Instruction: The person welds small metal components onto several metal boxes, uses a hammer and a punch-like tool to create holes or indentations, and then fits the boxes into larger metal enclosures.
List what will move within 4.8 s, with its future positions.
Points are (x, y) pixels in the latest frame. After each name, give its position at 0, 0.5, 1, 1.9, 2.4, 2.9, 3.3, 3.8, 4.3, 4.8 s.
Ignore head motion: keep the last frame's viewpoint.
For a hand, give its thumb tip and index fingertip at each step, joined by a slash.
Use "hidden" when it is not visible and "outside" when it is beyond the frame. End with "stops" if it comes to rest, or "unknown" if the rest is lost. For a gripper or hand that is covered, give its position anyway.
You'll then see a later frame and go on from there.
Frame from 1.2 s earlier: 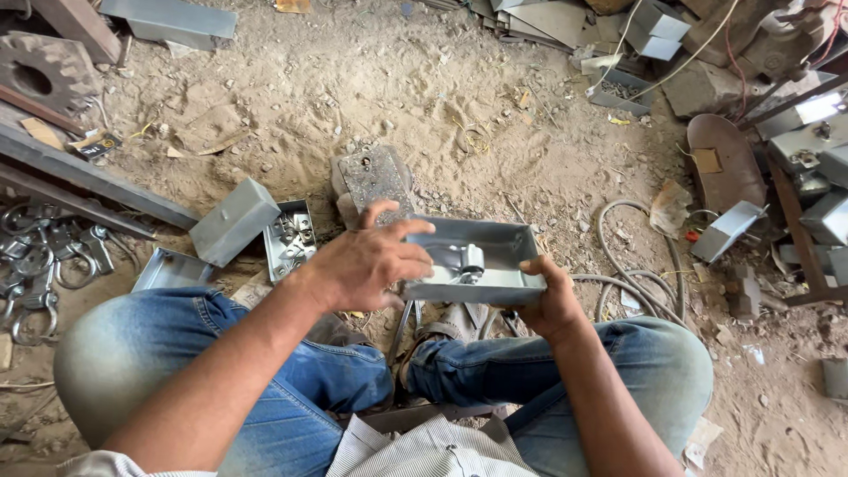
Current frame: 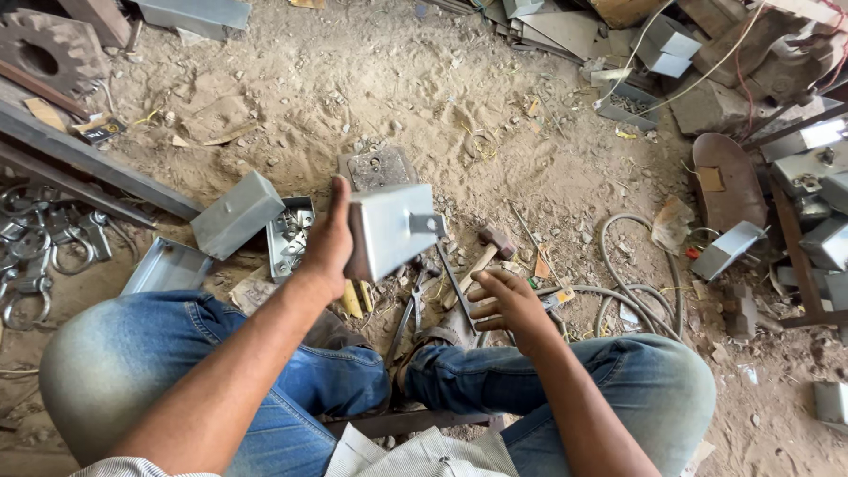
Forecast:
silver metal box with welded tab: (391, 229) (364, 213) (358, 216) (358, 210) (366, 209) (373, 209) (372, 208) (370, 207) (372, 206) (377, 204)
T-shaped steel hammer with tubular head: (452, 280) (452, 280) (445, 244) (474, 162) (404, 201) (402, 209) (392, 196) (397, 191) (392, 204) (424, 198)
left hand: (335, 187)/(371, 206) (285, 177)/(322, 199) (278, 190)/(313, 206) (288, 186)/(324, 194) (296, 199)/(331, 202) (300, 199)/(334, 203) (300, 199)/(334, 204) (301, 197)/(334, 203) (303, 202)/(335, 207) (303, 205)/(334, 207)
right hand: (481, 277)/(473, 278) (453, 294)/(469, 296) (453, 294)/(458, 282) (494, 215)/(482, 213) (449, 254)/(451, 242) (448, 262)/(449, 248) (432, 244)/(433, 230) (436, 241)/(439, 218) (435, 255)/(430, 231) (449, 248)/(448, 221)

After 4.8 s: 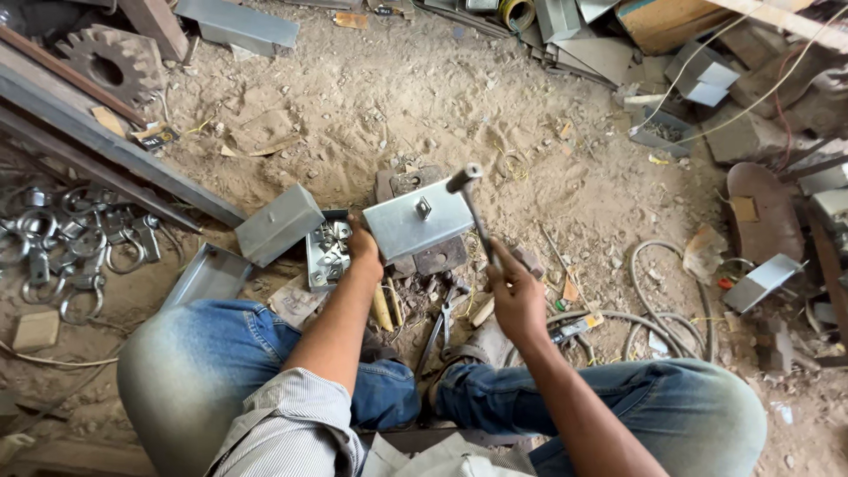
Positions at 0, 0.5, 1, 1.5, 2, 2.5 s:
silver metal box with welded tab: (417, 220) (422, 213) (432, 214) (414, 201) (420, 208) (421, 206)
T-shaped steel hammer with tubular head: (478, 223) (503, 290) (490, 321) stops
welding electrode holder with orange tip: (574, 329) (574, 329) (574, 329) (586, 316) (584, 320) (650, 284)
left hand: (348, 217)/(375, 221) (360, 207)/(385, 208) (379, 181)/(404, 211) (369, 172)/(387, 197) (375, 171)/(379, 208) (377, 169)/(387, 196)
right hand: (494, 272)/(494, 245) (506, 312)/(510, 297) (490, 319)/(497, 305) (553, 304)/(566, 304) (551, 311)/(554, 321) (630, 294)/(625, 298)

